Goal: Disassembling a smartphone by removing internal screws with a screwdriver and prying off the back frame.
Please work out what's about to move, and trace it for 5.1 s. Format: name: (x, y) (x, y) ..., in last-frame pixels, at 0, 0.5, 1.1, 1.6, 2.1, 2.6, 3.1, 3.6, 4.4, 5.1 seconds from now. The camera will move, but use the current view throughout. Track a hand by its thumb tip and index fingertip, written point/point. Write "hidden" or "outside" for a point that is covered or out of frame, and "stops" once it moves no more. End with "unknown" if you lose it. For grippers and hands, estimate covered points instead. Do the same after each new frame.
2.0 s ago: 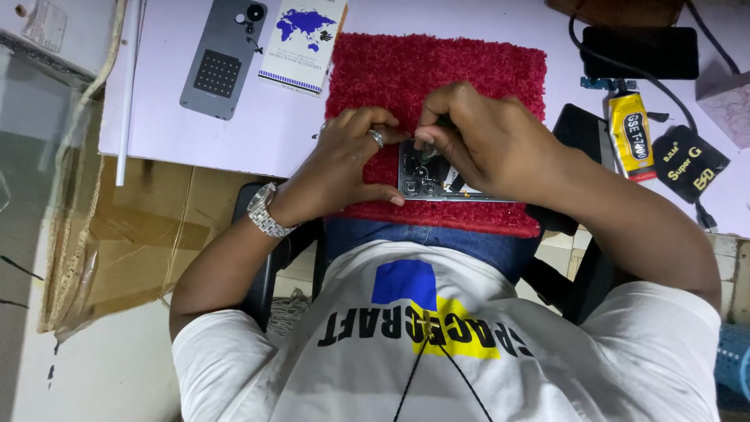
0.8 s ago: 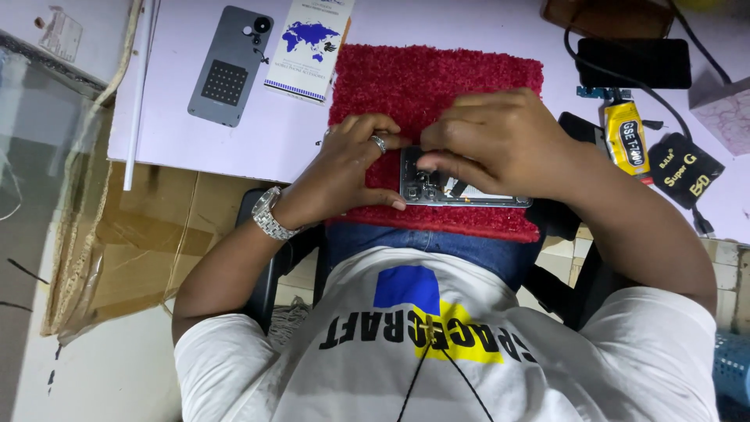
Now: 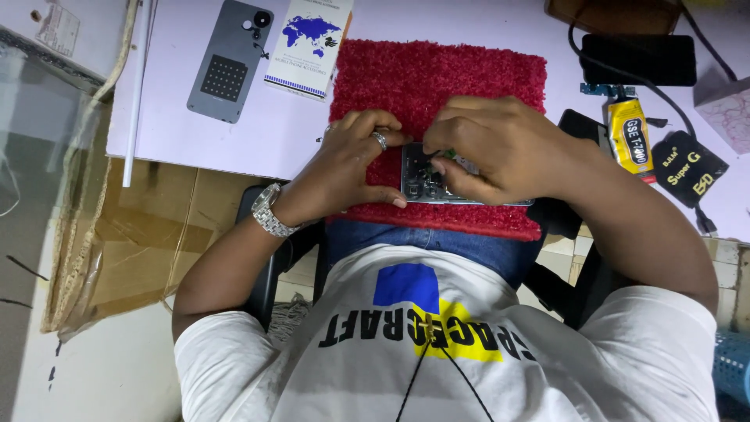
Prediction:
green-handled precision screwdriver: (446, 156) (447, 155) (447, 154) (450, 153) (454, 152) (451, 152) (468, 121) (475, 119) (503, 123) (483, 143)
left hand: (406, 208)/(408, 141) (406, 208)/(409, 141) (406, 209)/(409, 140) (406, 209)/(409, 141) (406, 209)/(409, 141) (405, 209)/(408, 141) (406, 168)/(411, 130) (412, 115)/(416, 116) (417, 139)/(414, 128) (426, 215)/(419, 147)
right hand: (435, 162)/(429, 149) (434, 160)/(430, 150) (434, 163)/(428, 150) (436, 161)/(432, 148) (442, 160)/(437, 149) (436, 158)/(432, 147) (458, 121)/(457, 114) (466, 124)/(459, 110) (488, 117)/(492, 111) (472, 146)/(474, 137)

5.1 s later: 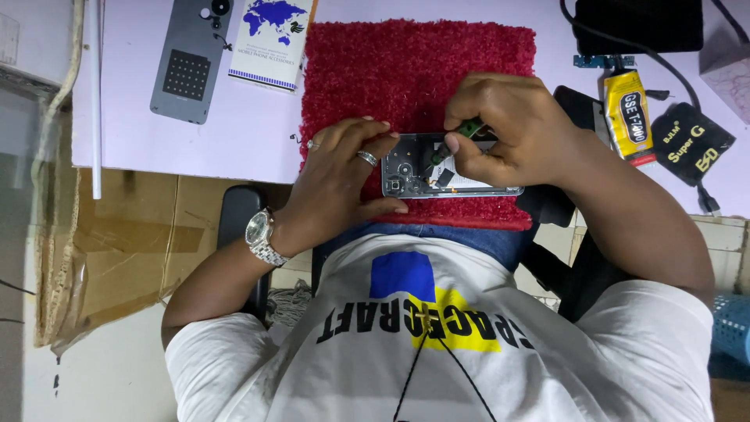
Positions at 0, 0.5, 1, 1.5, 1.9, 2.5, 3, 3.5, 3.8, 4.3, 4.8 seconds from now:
green-handled precision screwdriver: (462, 134) (449, 151) (443, 158) (436, 171) (440, 156) (441, 165) (458, 148) (454, 148) (450, 150) (454, 148) (465, 106)
left hand: (409, 209)/(397, 137) (408, 209)/(396, 137) (409, 210)/(397, 139) (409, 211)/(395, 139) (410, 212)/(396, 139) (410, 211)/(397, 138) (411, 211)/(396, 136) (412, 211)/(396, 137) (411, 211)/(396, 138) (412, 211)/(397, 137) (404, 141)/(396, 116)
right hand: (450, 137)/(452, 126) (460, 153)/(449, 143) (446, 159)/(427, 146) (427, 160)/(408, 155) (424, 171)/(416, 136) (421, 193)/(431, 150) (441, 156)/(439, 148) (454, 149)/(450, 144) (446, 152)/(442, 144) (452, 151)/(451, 148) (469, 107)/(468, 90)

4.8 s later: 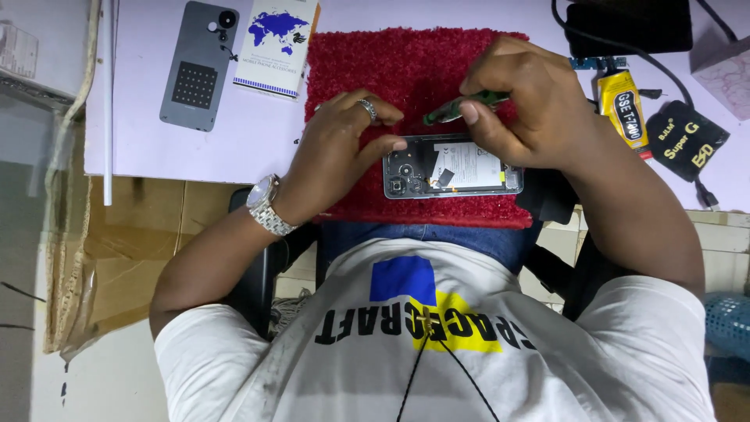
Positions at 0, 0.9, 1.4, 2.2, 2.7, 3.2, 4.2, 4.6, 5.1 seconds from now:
green-handled precision screwdriver: (464, 105) (458, 120) (443, 132) (438, 121) (442, 122) (445, 120) (445, 121) (437, 132) (433, 131)
left hand: (406, 142)/(398, 118) (420, 216)/(408, 128) (420, 212)/(409, 133) (421, 209)/(409, 132) (417, 200)/(408, 131) stops
right hand: (468, 105)/(467, 91) (451, 120)/(449, 108) (441, 135)/(423, 119) (434, 126)/(414, 112) (433, 121)/(429, 116) (437, 117)/(432, 117) (435, 119)/(433, 117) (453, 127)/(423, 121) (429, 137)/(421, 125)

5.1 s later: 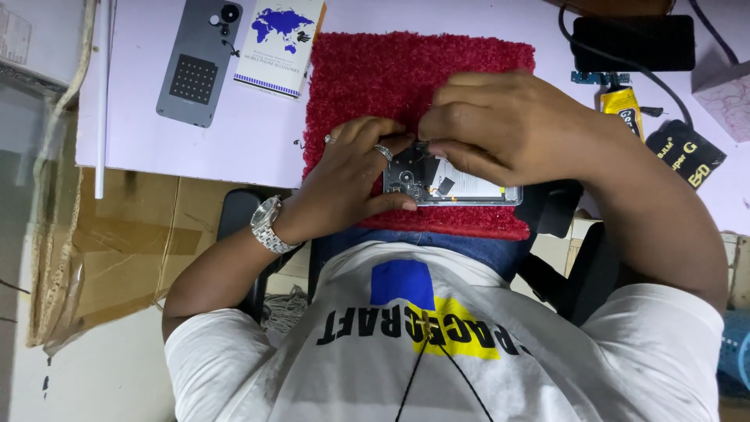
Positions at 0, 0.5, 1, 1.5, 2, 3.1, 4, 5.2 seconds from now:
green-handled precision screwdriver: (436, 143) (450, 132) (460, 124) (456, 128) (462, 127) (443, 111) (439, 162) hidden
left hand: (416, 209)/(408, 141) (416, 209)/(408, 141) (416, 209)/(411, 140) (417, 209)/(410, 140) (417, 208)/(412, 139) (394, 152)/(391, 129) (401, 235)/(390, 125) (399, 214)/(386, 127)
right hand: (432, 149)/(424, 136) (422, 151)/(435, 127) (433, 136)/(445, 120) (429, 141)/(437, 123) (439, 133)/(449, 123) (425, 107)/(435, 106) (416, 172)/(423, 160) (413, 198)/(388, 180)

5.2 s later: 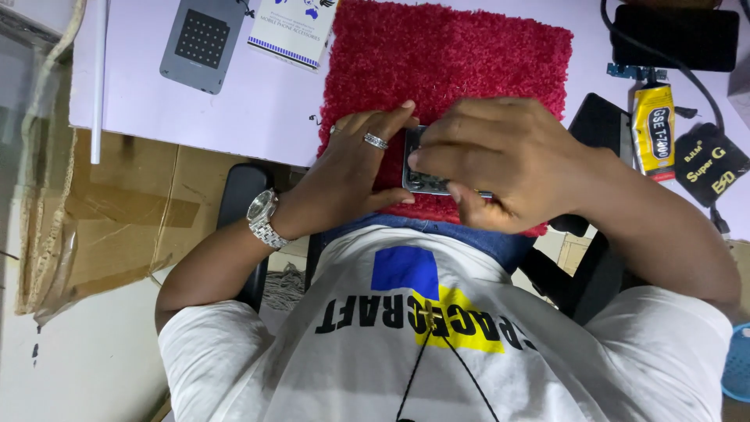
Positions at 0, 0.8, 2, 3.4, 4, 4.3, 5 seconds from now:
green-handled precision screwdriver: hidden hidden (444, 177) (450, 174) (480, 151) (468, 167) (487, 147)
left hand: (416, 199)/(412, 106) (416, 199)/(414, 106) (414, 201)/(414, 105) (415, 202)/(413, 105) (391, 135)/(395, 132) (408, 167)/(409, 138) (391, 161)/(388, 159)
right hand: (448, 186)/(418, 164) (442, 200)/(425, 179) (451, 178)/(439, 168) (456, 175)/(445, 163) (478, 154)/(478, 145) (465, 169)/(458, 158) (485, 150)/(485, 143)

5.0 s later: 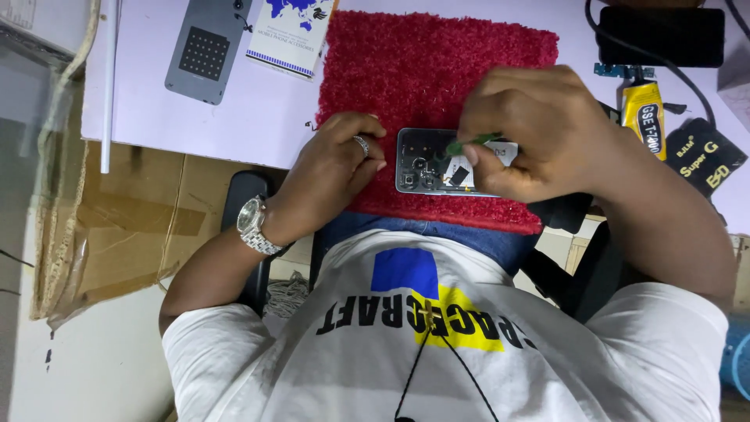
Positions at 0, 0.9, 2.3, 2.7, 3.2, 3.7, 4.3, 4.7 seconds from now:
green-handled precision screwdriver: (469, 143) (471, 143) hidden hidden (443, 177) (447, 168) (460, 156) (480, 141)
left hand: (384, 162)/(381, 160) (413, 208)/(422, 109) (411, 198)/(421, 110) (409, 201)/(418, 112) (406, 204)/(416, 112) (407, 206)/(418, 110) (413, 201)/(428, 138) (388, 124)/(392, 114)
right hand: (467, 146)/(467, 140) (459, 147)/(458, 141) (444, 187)/(413, 182) (416, 208)/(436, 179) (418, 204)/(430, 165) (435, 176)/(430, 166) (442, 165)/(446, 162) (468, 148)/(465, 141)

